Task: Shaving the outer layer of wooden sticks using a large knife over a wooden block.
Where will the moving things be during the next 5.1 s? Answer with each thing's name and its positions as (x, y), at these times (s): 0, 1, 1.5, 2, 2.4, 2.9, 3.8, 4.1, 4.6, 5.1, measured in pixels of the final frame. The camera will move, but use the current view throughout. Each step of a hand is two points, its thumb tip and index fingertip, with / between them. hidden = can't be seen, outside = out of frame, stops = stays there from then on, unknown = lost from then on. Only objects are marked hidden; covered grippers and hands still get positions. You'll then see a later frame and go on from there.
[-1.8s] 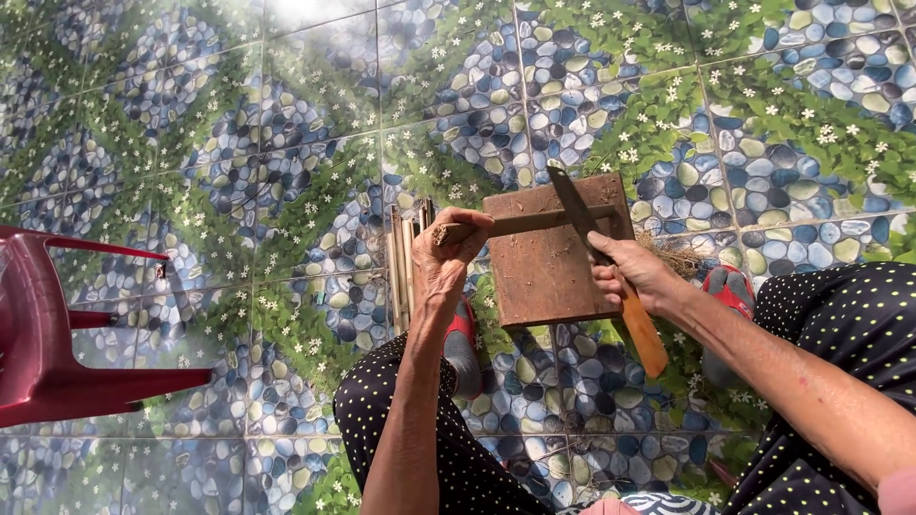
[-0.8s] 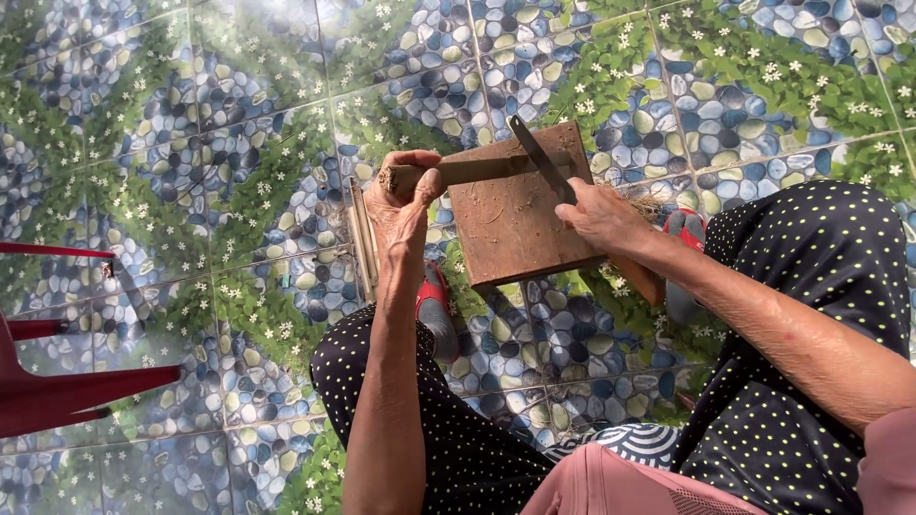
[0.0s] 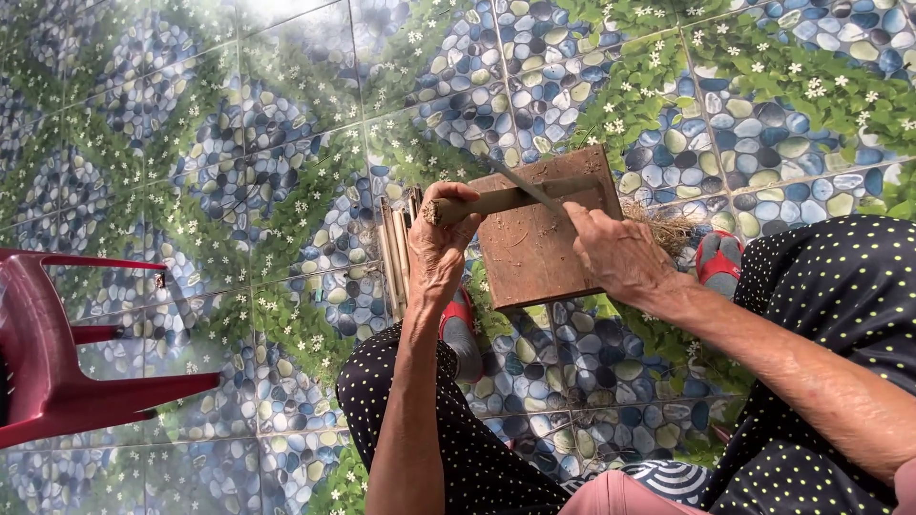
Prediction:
large knife with orange wooden handle: (580, 225) (598, 217) (606, 223) (595, 245) (582, 249) (569, 198) (628, 184) (640, 174) (627, 213) (612, 232)
wooden stick: (512, 197) (518, 195) (512, 191) (492, 194) (490, 195) (514, 213) (575, 219) (576, 189) (485, 192) (492, 209)
left hand: (473, 209)/(470, 198) (481, 209)/(483, 195) (479, 201)/(467, 195) (438, 195)/(438, 187) (439, 197)/(438, 188) (487, 200)/(487, 200) (559, 268)/(570, 228) (561, 247)/(559, 192) (463, 191)/(464, 181) (479, 201)/(477, 194)
right hand: (582, 243)/(570, 216) (593, 225)/(586, 204) (585, 213)/(592, 200) (577, 215)/(579, 235) (562, 218)/(569, 235) (547, 221)/(563, 215) (610, 155)/(623, 176) (625, 134)/(634, 157) (618, 184)/(619, 192) (599, 214)/(602, 219)

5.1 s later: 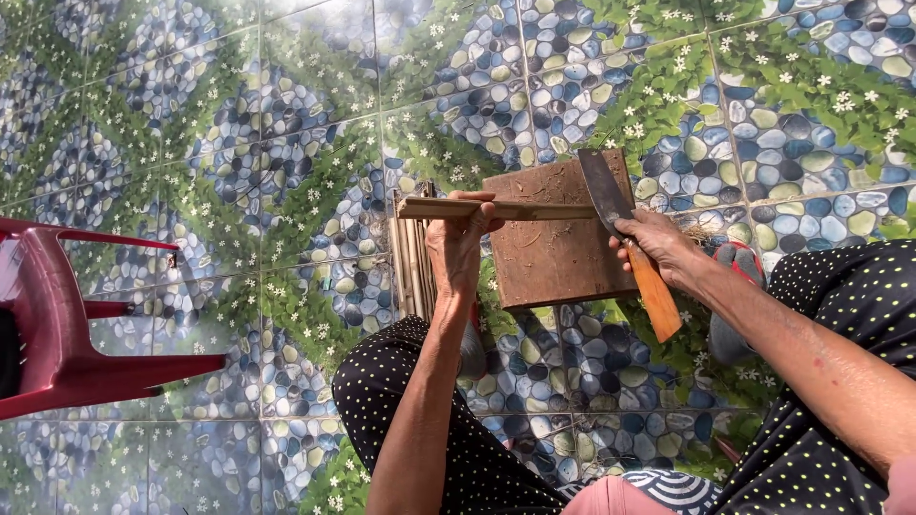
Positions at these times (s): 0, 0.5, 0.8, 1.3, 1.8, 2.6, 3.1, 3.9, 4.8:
large knife with orange wooden handle: (627, 240) (630, 244) (611, 253) (612, 253) (589, 253) (589, 263) (591, 261) (607, 255) (611, 254)
left hand: (495, 202)/(493, 195) (466, 204)/(461, 197) (466, 205)/(461, 199) (473, 204)/(469, 199) (476, 198)/(472, 197) (469, 198)/(464, 204) (471, 198)/(466, 204) (481, 207)/(474, 208) (472, 205)/(465, 187)
right hand: (615, 221)/(618, 226) (621, 222)/(622, 226) (594, 222)/(597, 230) (597, 222)/(602, 232) (573, 225)/(575, 243) (568, 229)/(575, 251) (568, 231)/(577, 253) (590, 223)/(593, 241) (595, 223)/(601, 236)

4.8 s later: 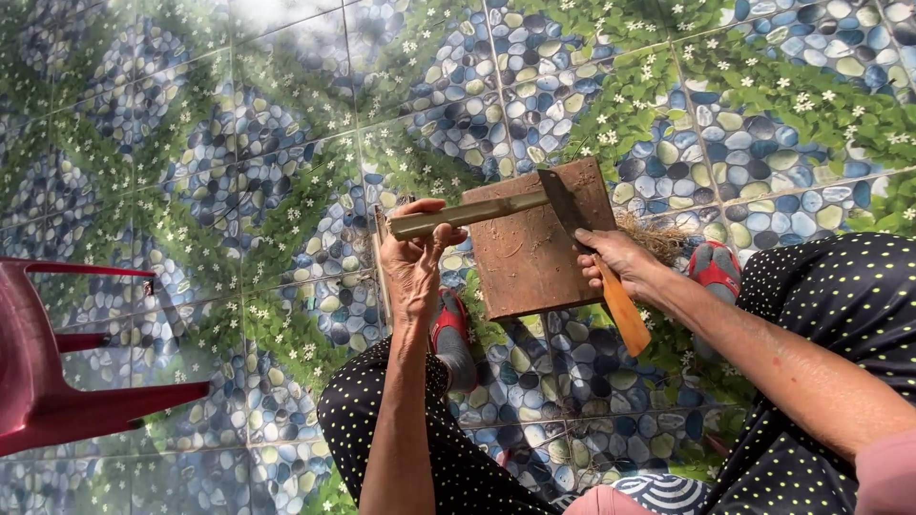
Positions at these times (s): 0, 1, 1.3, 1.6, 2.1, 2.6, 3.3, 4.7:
large knife with orange wooden handle: (591, 259) (567, 270) (562, 274) (562, 275) (584, 259) (573, 266) (557, 240) (581, 234)
left hand: (449, 221)/(441, 203) (443, 220)/(430, 208) (442, 222)/(430, 210) (444, 216)/(431, 208) (429, 216)/(419, 211) (434, 216)/(424, 213) (463, 222)/(459, 219) (473, 229)/(470, 225)
right hand: (573, 229)/(580, 242) (543, 239)/(559, 260) (537, 243)/(551, 269) (539, 246)/(552, 272) (565, 230)/(570, 247) (554, 239)/(562, 261) (570, 255)/(554, 228) (589, 253)/(584, 238)

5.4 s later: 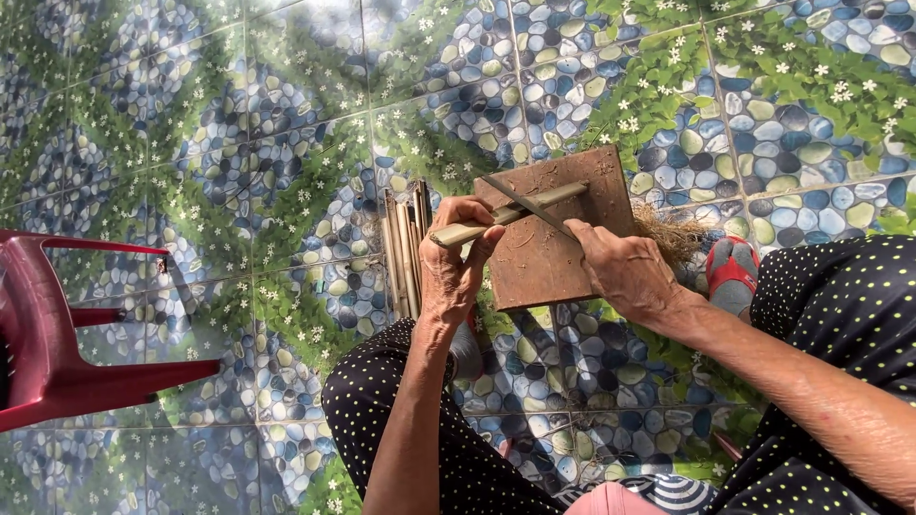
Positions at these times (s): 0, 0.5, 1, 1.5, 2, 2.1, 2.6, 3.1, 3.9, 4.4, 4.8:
large knife with orange wooden handle: (587, 245) (588, 250) (617, 222) (632, 228) (697, 144) (732, 123) (714, 126) (675, 168) (614, 224) (637, 186) (642, 186)
wooden stick: (511, 212) (515, 210) (512, 206) (499, 207) (541, 175) (568, 167) (582, 221) (564, 199) (550, 204) (547, 199) (544, 199)
left hand: (501, 224)/(490, 224) (503, 221)/(492, 221) (495, 215)/(486, 217) (473, 212)/(462, 210) (430, 200)/(440, 194) (446, 214)/(472, 202) (557, 258)/(567, 247) (534, 241)/(527, 237) (525, 236)/(521, 230) (530, 236)/(523, 237) (524, 233)/(517, 240)
right hand: (589, 256)/(572, 223) (589, 267)/(570, 229) (624, 241)/(620, 228) (631, 239)/(629, 234) (676, 123)/(679, 149) (706, 101)/(718, 123) (675, 118)/(684, 134) (649, 146)/(656, 170) (582, 212)/(594, 232) (618, 171)/(619, 191) (619, 171)/(620, 191)

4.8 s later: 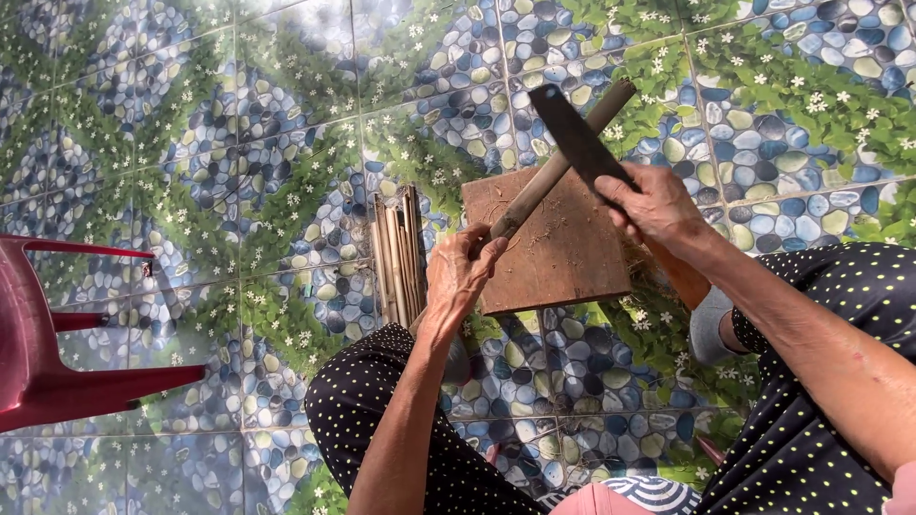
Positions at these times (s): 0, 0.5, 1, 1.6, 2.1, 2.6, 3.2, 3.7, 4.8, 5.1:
large knife with orange wooden handle: (620, 193) (658, 158) (673, 146) (584, 231) (624, 175) (653, 145) (669, 120) (587, 221) (664, 142) (668, 154)
wooden stick: (525, 205) (524, 205) (531, 206) (507, 192) (521, 205) (542, 212) (518, 207) (509, 206) (536, 210) (524, 218)
left hand: (506, 238)/(500, 245) (511, 248)/(495, 245) (508, 248)/(512, 236) (509, 239)/(498, 209) (521, 247)/(512, 209) (533, 261)/(531, 221) (510, 241)/(522, 217) (517, 241)/(517, 215) (508, 251)/(506, 263) (508, 245)/(497, 257)
right hand: (598, 178)/(600, 198) (642, 155)/(638, 116) (633, 145)/(654, 114) (551, 242)/(547, 194) (596, 179)/(600, 142) (621, 142)/(632, 114) (655, 115)/(657, 94) (558, 231)/(556, 188) (663, 121)/(645, 133) (662, 128)/(664, 152)

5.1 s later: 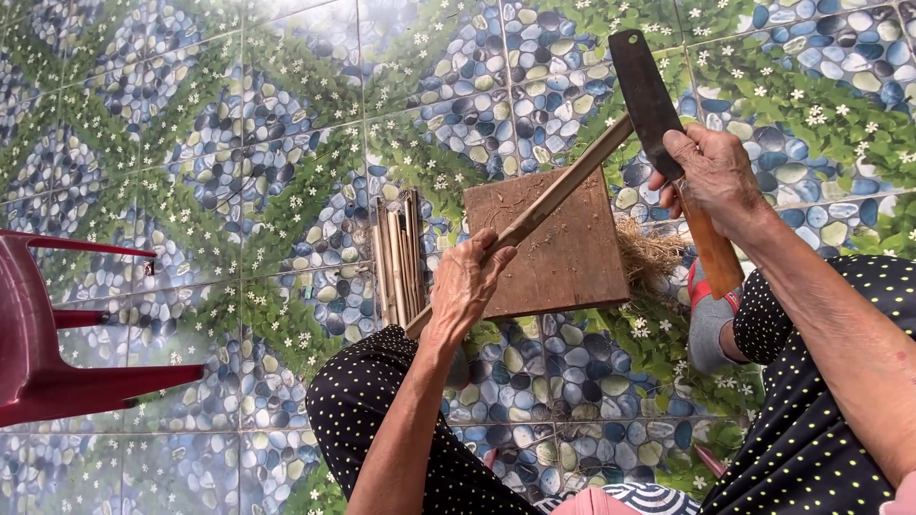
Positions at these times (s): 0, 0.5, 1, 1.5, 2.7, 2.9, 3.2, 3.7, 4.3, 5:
large knife with orange wooden handle: (670, 160) (657, 180) (624, 210) (609, 227) (612, 222) (608, 227) (601, 237) (633, 199) (608, 247) (580, 282)
wooden stick: (527, 222) (531, 219) (529, 221) (530, 214) (538, 215) (540, 216) (541, 215) (534, 212) (435, 175) (440, 179)
left hand: (511, 248)/(499, 260) (515, 250)/(504, 251) (516, 249)/(505, 248) (516, 245)/(507, 242) (517, 244)/(513, 240) (520, 247)/(515, 240) (522, 245)/(517, 239) (516, 240)/(509, 238) (440, 204)/(449, 208) (447, 206)/(454, 206)
right hand: (665, 135)/(666, 158) (638, 148)/(636, 177) (606, 182)/(608, 208) (587, 201)/(590, 226) (587, 190)/(590, 218) (586, 196)/(588, 223) (570, 207)/(576, 235) (616, 170)/(613, 190) (585, 237)/(588, 249) (565, 275)/(564, 270)

